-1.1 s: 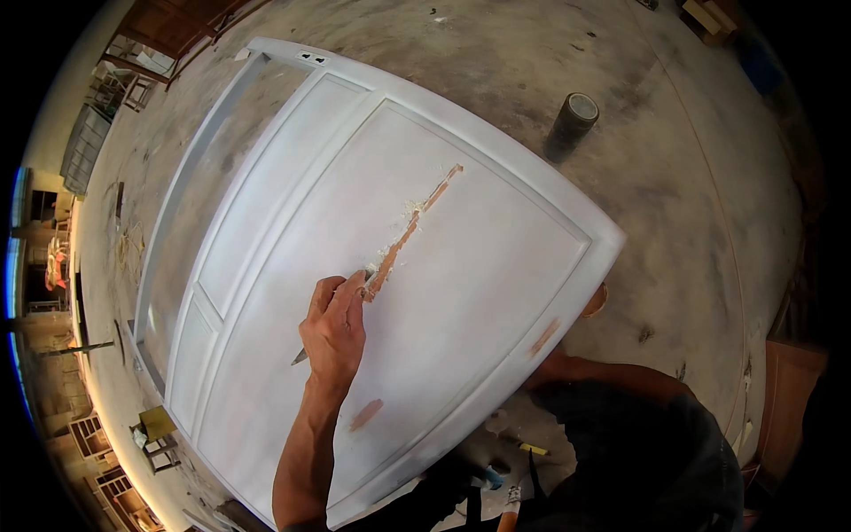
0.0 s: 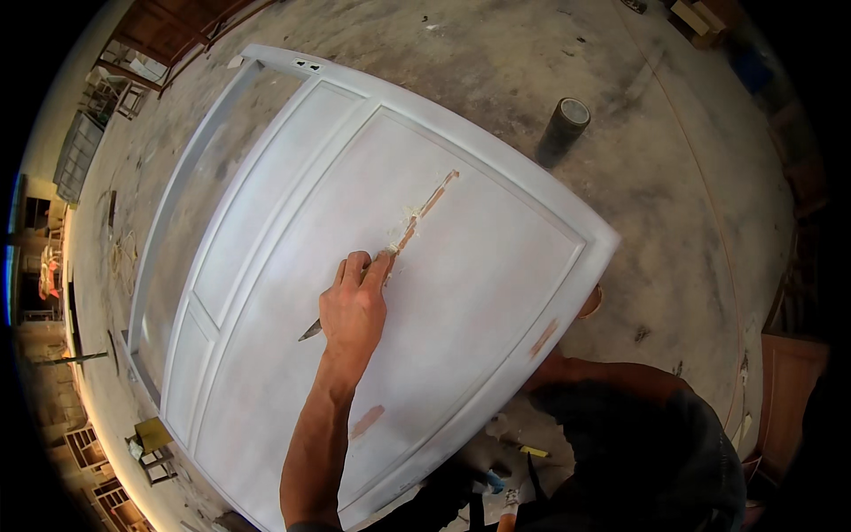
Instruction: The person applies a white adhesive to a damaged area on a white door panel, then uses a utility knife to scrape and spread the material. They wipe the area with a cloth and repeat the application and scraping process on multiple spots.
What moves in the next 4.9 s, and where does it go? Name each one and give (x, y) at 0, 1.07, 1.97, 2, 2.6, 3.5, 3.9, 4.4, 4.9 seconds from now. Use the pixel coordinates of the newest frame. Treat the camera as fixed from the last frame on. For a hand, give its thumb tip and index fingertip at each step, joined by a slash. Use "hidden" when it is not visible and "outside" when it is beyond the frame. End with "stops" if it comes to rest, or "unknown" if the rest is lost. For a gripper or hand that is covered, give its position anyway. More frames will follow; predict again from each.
flat metal scraper blade: (342, 302) (345, 298) (357, 273) (358, 265) (361, 265) (378, 245) (387, 219) (388, 219) (366, 244)
left hand: (374, 277)/(385, 259) (379, 270)/(388, 254) (386, 253)/(400, 234) (388, 249)/(401, 231) (396, 240)/(407, 227) (408, 223)/(424, 203) (417, 203)/(433, 184) (419, 200)/(435, 184) (391, 213)/(393, 205)

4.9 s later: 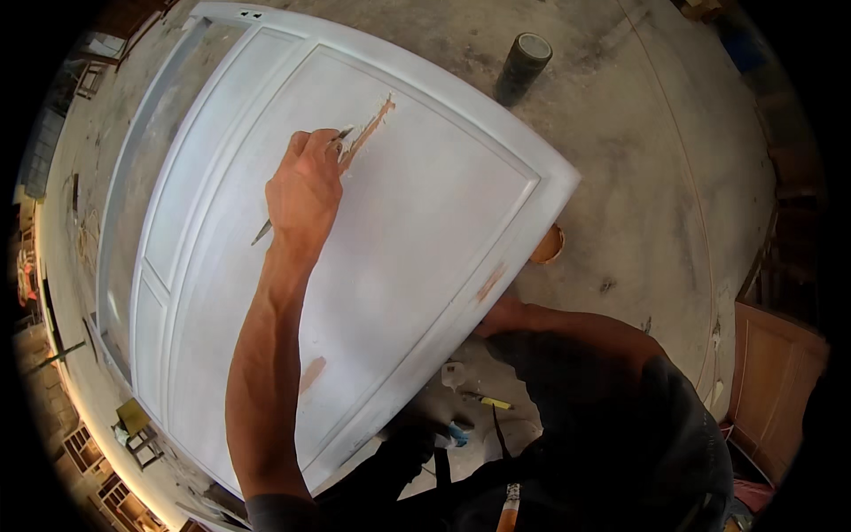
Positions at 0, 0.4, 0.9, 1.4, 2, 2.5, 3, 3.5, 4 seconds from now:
flat metal scraper blade: (302, 186) (251, 425) outside outside outside outside outside (383, 483) (397, 421)
lit cigarette: (511, 508) (511, 508) (511, 508) (511, 508) (419, 508) (496, 526) (516, 524) (376, 421) (404, 362)
blue sandpaper piece: hidden (469, 306) (534, 255) (561, 211) hidden hidden hidden hidden (631, 213)
left hand: (326, 151)/(330, 143) (249, 432)/(268, 432) outside unknown
right hand: (461, 325)/(447, 311) (476, 295)/(472, 287) (540, 268)/(551, 265) (570, 222)/(583, 217) (629, 197)/(640, 183) (607, 206)/(618, 190) (603, 213)/(612, 197) (632, 211)/(640, 196) (650, 227)/(657, 212)

